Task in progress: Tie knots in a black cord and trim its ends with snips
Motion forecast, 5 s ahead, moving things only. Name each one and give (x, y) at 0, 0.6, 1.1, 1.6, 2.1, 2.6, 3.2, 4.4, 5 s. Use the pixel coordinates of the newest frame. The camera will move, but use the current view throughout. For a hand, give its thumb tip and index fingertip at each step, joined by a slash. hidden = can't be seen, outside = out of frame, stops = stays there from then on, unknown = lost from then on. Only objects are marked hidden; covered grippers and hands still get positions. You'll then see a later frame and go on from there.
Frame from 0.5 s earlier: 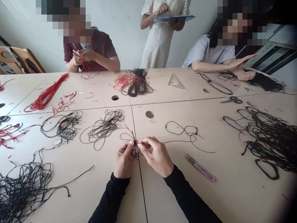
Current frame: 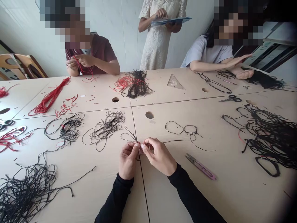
left hand: (139, 144)/(137, 146) (143, 146)/(144, 151) (143, 146)/(144, 150) (144, 147)/(144, 151) (142, 145)/(142, 146) (139, 143)/(139, 146) (142, 145)/(142, 146) (141, 145)/(141, 146) (144, 146)/(144, 148)
right hand: (143, 145)/(144, 149) (139, 143)/(139, 148) (141, 144)/(139, 147) (148, 136)/(152, 144) (144, 139)/(144, 143) (143, 149)/(142, 150) (143, 141)/(140, 140) (146, 139)/(146, 137) (144, 141)/(141, 141)

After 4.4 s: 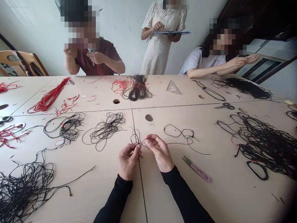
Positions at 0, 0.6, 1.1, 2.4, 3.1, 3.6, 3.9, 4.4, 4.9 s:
left hand: (141, 145)/(141, 147) (144, 146)/(144, 149) (144, 147)/(143, 151) (143, 145)/(139, 145) (141, 144)/(139, 147) (140, 145)/(133, 144) (139, 146)/(134, 146) (140, 145)/(139, 144) (136, 143)/(135, 144)
right hand: (146, 140)/(146, 138) (144, 142)/(141, 142) (145, 143)/(141, 141) (145, 143)/(143, 146) (144, 144)/(141, 146) stops

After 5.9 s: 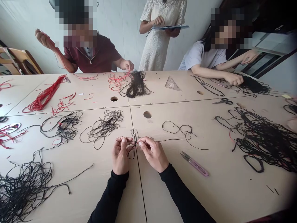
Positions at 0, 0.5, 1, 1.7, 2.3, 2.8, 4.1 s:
left hand: (126, 138)/(126, 140) (135, 140)/(137, 141) (129, 139)/(127, 140) (137, 141)/(138, 143) (134, 139)/(137, 142) (134, 140)/(133, 140) (140, 142)/(140, 148)

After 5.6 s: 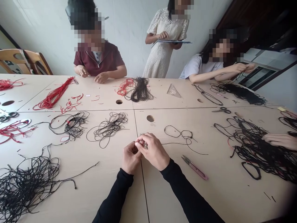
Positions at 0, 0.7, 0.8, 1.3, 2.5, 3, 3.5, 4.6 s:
left hand: (145, 145)/(144, 147) (139, 142)/(138, 146) (139, 142)/(138, 146) (138, 142)/(135, 146) (140, 141)/(140, 143) (143, 143)/(141, 145) (144, 143)/(141, 147) (146, 146)/(142, 152)
right hand: (138, 143)/(137, 144) (141, 141)/(141, 146) (141, 141)/(140, 144) (141, 140)/(139, 144) (144, 142)/(145, 149) (145, 138)/(143, 146) (145, 141)/(141, 139) (140, 140)/(139, 143)

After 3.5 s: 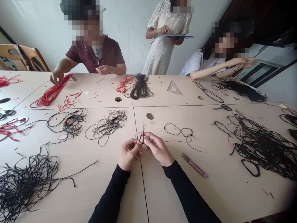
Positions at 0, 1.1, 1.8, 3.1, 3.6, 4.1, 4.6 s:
left hand: (143, 141)/(141, 145) (145, 144)/(142, 150) (141, 140)/(140, 142) (141, 139)/(140, 144) (139, 138)/(137, 141) (124, 134)/(123, 137) (125, 133)/(123, 137)
right hand: (145, 138)/(140, 137) (139, 138)/(139, 141) (144, 139)/(144, 144) (144, 144)/(143, 144) (144, 143)/(144, 147) (148, 140)/(148, 145) (142, 141)/(141, 143)

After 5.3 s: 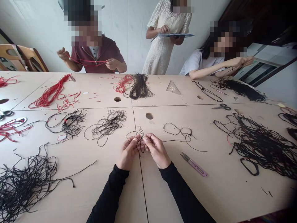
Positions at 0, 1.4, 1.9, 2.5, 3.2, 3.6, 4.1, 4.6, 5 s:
left hand: (138, 138)/(140, 137) (140, 139)/(137, 145) (139, 139)/(139, 142) (142, 140)/(142, 141) (133, 135)/(139, 139) (139, 138)/(140, 143) (139, 140)/(140, 143) (141, 139)/(141, 142) (145, 144)/(143, 145)
right hand: (144, 137)/(144, 140) (144, 139)/(143, 144) (143, 138)/(142, 141) (145, 138)/(144, 140) (143, 139)/(142, 142) (145, 138)/(144, 141) (143, 141)/(141, 144) (144, 142)/(143, 141) (140, 143)/(139, 139)

